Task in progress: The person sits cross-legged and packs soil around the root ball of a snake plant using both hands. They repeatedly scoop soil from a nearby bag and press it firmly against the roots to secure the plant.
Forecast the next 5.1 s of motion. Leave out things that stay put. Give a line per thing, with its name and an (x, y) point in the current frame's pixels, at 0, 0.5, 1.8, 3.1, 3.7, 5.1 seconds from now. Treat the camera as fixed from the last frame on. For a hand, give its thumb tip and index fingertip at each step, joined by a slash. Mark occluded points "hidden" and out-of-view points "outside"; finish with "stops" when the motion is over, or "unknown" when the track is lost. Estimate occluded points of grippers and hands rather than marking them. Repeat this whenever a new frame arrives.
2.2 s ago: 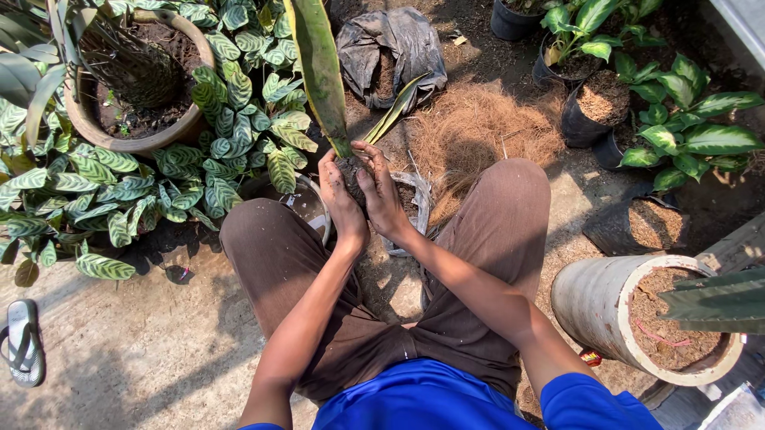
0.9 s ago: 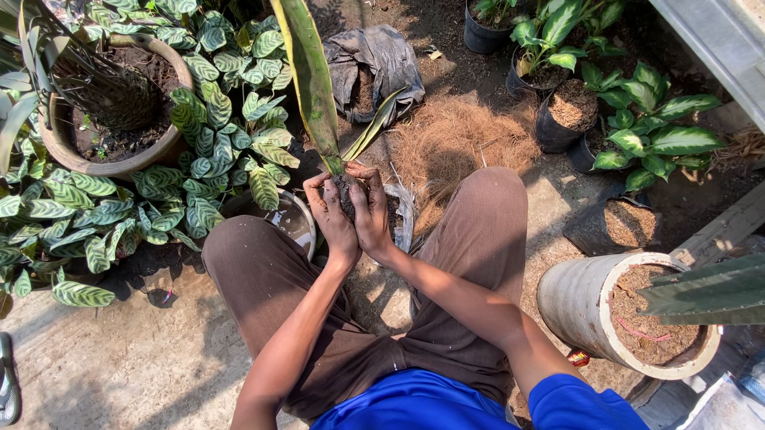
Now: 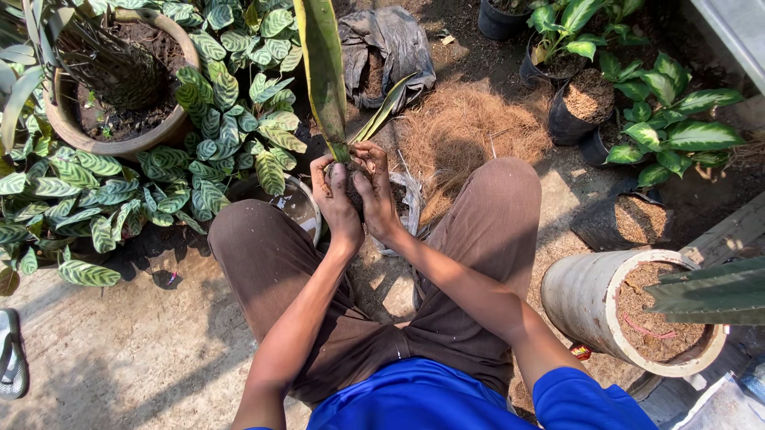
left hand: (337, 166)/(342, 163) (332, 163)/(340, 165) (339, 169)/(343, 169) (315, 168)/(335, 163) (332, 159)/(338, 158) (319, 162)/(333, 157)
right hand: (358, 174)/(369, 145) (359, 177)/(351, 166) (365, 185)/(363, 156) (361, 175)/(368, 160) (350, 184)/(359, 149) (345, 202)/(347, 146)

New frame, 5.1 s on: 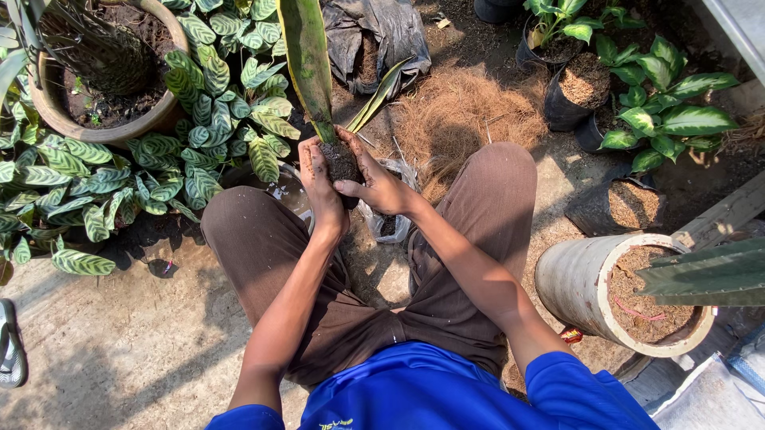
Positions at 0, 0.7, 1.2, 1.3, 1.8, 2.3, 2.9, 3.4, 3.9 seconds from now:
snake plant with soil root ball: (338, 161) (339, 160) (354, 157) (354, 159) (344, 164) (340, 165) stops
left hand: (312, 150)/(327, 145) (302, 156)/(326, 139) (339, 152)/(338, 134) (335, 163)/(333, 134) (313, 156)/(346, 147) (314, 150)/(342, 146) (307, 149)/(344, 148) (310, 156)/(328, 146) (306, 159)/(327, 152)
right hand: (340, 190)/(342, 133) (341, 179)/(341, 127) (373, 146)/(358, 118) (374, 150)/(357, 121) (354, 170)/(351, 125) (342, 200)/(341, 130) (340, 204)/(339, 131) (339, 200)/(344, 125) (339, 199)/(338, 137)

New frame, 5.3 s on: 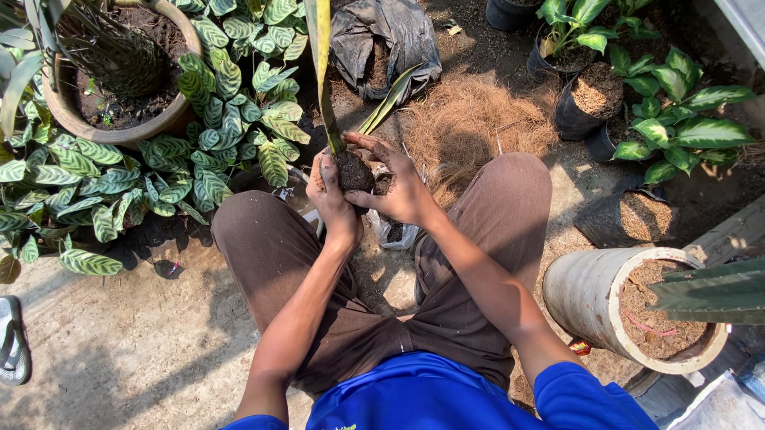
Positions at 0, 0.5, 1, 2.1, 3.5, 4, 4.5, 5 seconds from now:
left hand: (326, 160)/(342, 156) (320, 158)/(340, 153) (315, 155)/(333, 146) (323, 157)/(349, 149) (327, 160)/(349, 150) (334, 161)/(353, 153) (335, 161)/(348, 152) (341, 163)/(355, 148)
right hand: (347, 201)/(353, 137) (347, 202)/(353, 136) (348, 202)/(352, 132) (355, 200)/(357, 128) (363, 183)/(361, 136) (363, 176)/(359, 140) (365, 170)/(357, 145) (371, 166)/(376, 146)

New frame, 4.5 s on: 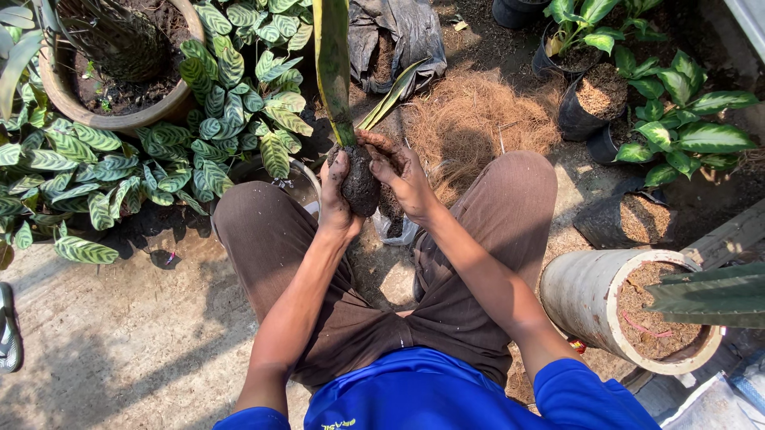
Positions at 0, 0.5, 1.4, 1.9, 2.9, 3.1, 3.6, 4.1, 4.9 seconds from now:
left hand: (341, 157)/(354, 148) (347, 159)/(361, 144) (355, 161)/(366, 152) (350, 158)/(362, 151) (349, 156)/(360, 148) (347, 155)/(360, 149) (327, 158)/(351, 148) (324, 157)/(359, 152) (321, 154)/(349, 146)
right hand: (371, 166)/(363, 141) (376, 163)/(381, 143) (377, 171)/(387, 150) (370, 170)/(370, 151) (368, 183)/(363, 155) (362, 179)/(360, 155) (359, 192)/(361, 151) (372, 177)/(390, 148) (357, 188)/(360, 136)

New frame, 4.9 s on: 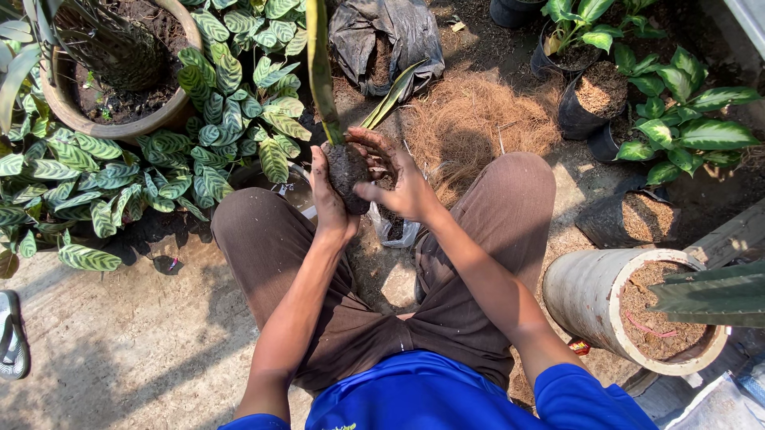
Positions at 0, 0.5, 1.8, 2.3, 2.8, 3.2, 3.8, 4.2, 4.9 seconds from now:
left hand: (318, 157)/(346, 148) (313, 150)/(342, 145) (307, 149)/(340, 145) (304, 150)/(338, 141) (306, 150)/(339, 143) (306, 156)/(332, 145) (311, 153)/(333, 144) stops

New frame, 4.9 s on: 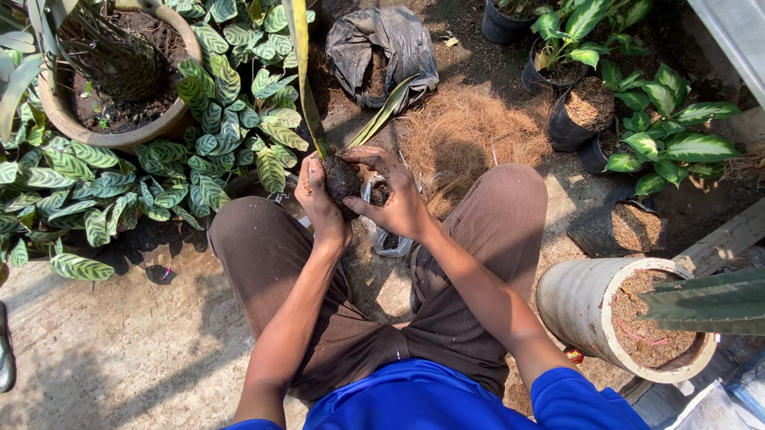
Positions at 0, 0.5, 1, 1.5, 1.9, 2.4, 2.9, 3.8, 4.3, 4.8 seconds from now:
snake plant with soil root ball: (341, 178) (335, 182) (331, 188) (333, 183) (333, 181) (336, 182) (327, 180) stops
left hand: (313, 165)/(333, 157) (300, 171)/(335, 150) (286, 164)/(330, 150) (293, 167)/(338, 155) (302, 169)/(329, 157) (304, 168)/(330, 166) (290, 167)/(319, 156) (281, 163)/(317, 156) (279, 160)/(317, 152) (283, 160)/(323, 153)
right hand: (345, 204)/(353, 156) (346, 211)/(357, 149) (346, 215)/(358, 148) (350, 208)/(361, 147) (347, 205)/(354, 150) (348, 202)/(356, 154) (346, 204)/(350, 156) (347, 203)/(351, 153) (349, 204)/(350, 149) (365, 170)/(361, 147)

